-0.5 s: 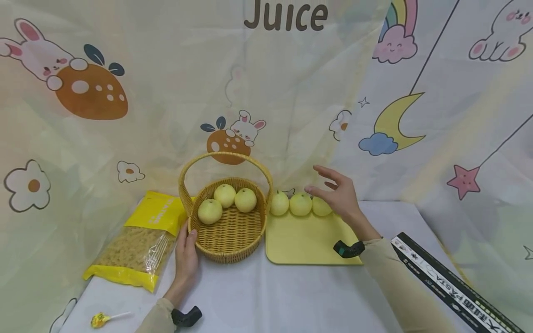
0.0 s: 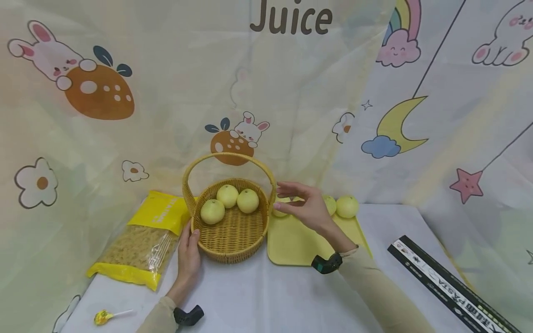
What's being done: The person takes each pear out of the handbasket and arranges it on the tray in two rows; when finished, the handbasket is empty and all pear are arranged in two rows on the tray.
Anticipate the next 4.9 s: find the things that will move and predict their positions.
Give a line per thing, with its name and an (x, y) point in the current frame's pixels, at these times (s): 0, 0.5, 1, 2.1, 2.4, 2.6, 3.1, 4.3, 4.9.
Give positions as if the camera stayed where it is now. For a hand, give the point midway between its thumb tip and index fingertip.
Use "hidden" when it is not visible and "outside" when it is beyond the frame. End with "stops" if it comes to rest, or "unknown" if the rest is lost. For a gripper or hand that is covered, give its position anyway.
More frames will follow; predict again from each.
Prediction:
pale yellow pear: (212, 212) (212, 212) (212, 212) (212, 220) (213, 221) (213, 224) (217, 218) (278, 212) (295, 211)
right hand: (279, 195) (243, 202) (219, 203) (208, 216) (208, 223) (207, 224) (212, 217) (278, 210) (295, 206)

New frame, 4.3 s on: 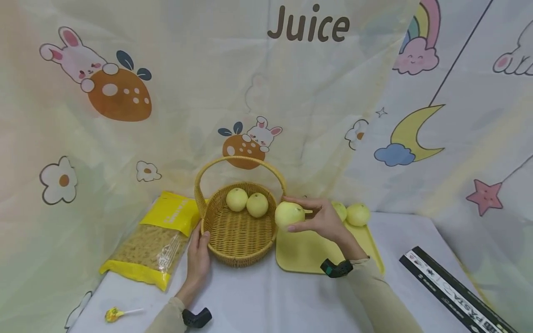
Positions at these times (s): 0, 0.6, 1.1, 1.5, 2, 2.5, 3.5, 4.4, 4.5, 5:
pale yellow pear: (289, 216) (306, 216) (300, 222) (297, 225) (294, 229) stops
right hand: (289, 215) (306, 211) (299, 217) (296, 220) (293, 224) (294, 226) (298, 225) (283, 216) (274, 215) (251, 204)

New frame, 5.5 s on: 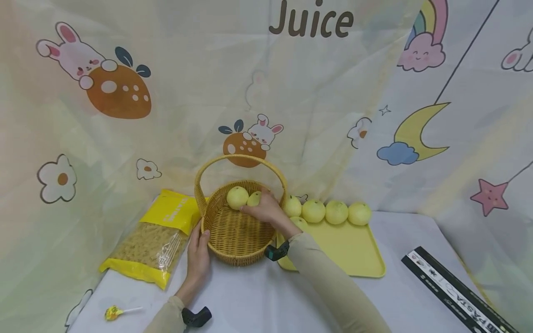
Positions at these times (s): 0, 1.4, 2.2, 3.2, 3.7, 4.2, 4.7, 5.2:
pale yellow pear: (257, 202) (253, 202) (252, 203) (250, 207) (243, 210) (244, 214) (260, 222) (290, 217)
right hand: (253, 196) (250, 197) (251, 199) (246, 202) (237, 207) (239, 211) (256, 221) (288, 215)

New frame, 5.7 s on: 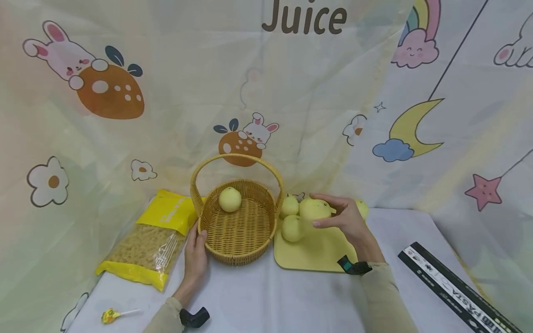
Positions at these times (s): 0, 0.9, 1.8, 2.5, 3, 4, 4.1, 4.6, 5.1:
pale yellow pear: (316, 213) (321, 222) (319, 228) stops
right hand: (314, 210) (321, 219) (320, 223) (320, 225) (319, 223) (264, 214) (255, 210) (239, 200) (238, 193)

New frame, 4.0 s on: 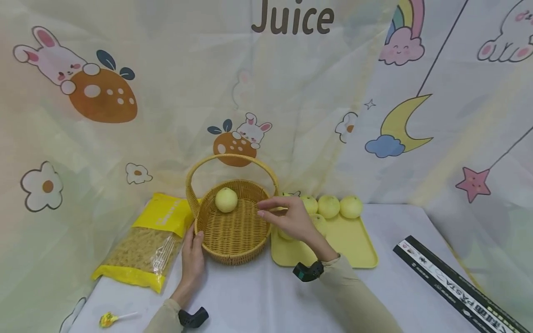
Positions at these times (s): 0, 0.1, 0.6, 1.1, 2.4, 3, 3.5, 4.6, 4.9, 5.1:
pale yellow pear: (226, 200) (226, 200) (226, 200) (226, 199) (224, 206) (226, 209) (227, 210) (266, 213) (282, 213) (301, 209)
right hand: (259, 212) (251, 209) (234, 200) (233, 193) (222, 205) (222, 207) (222, 207) (261, 211) (279, 210) (299, 205)

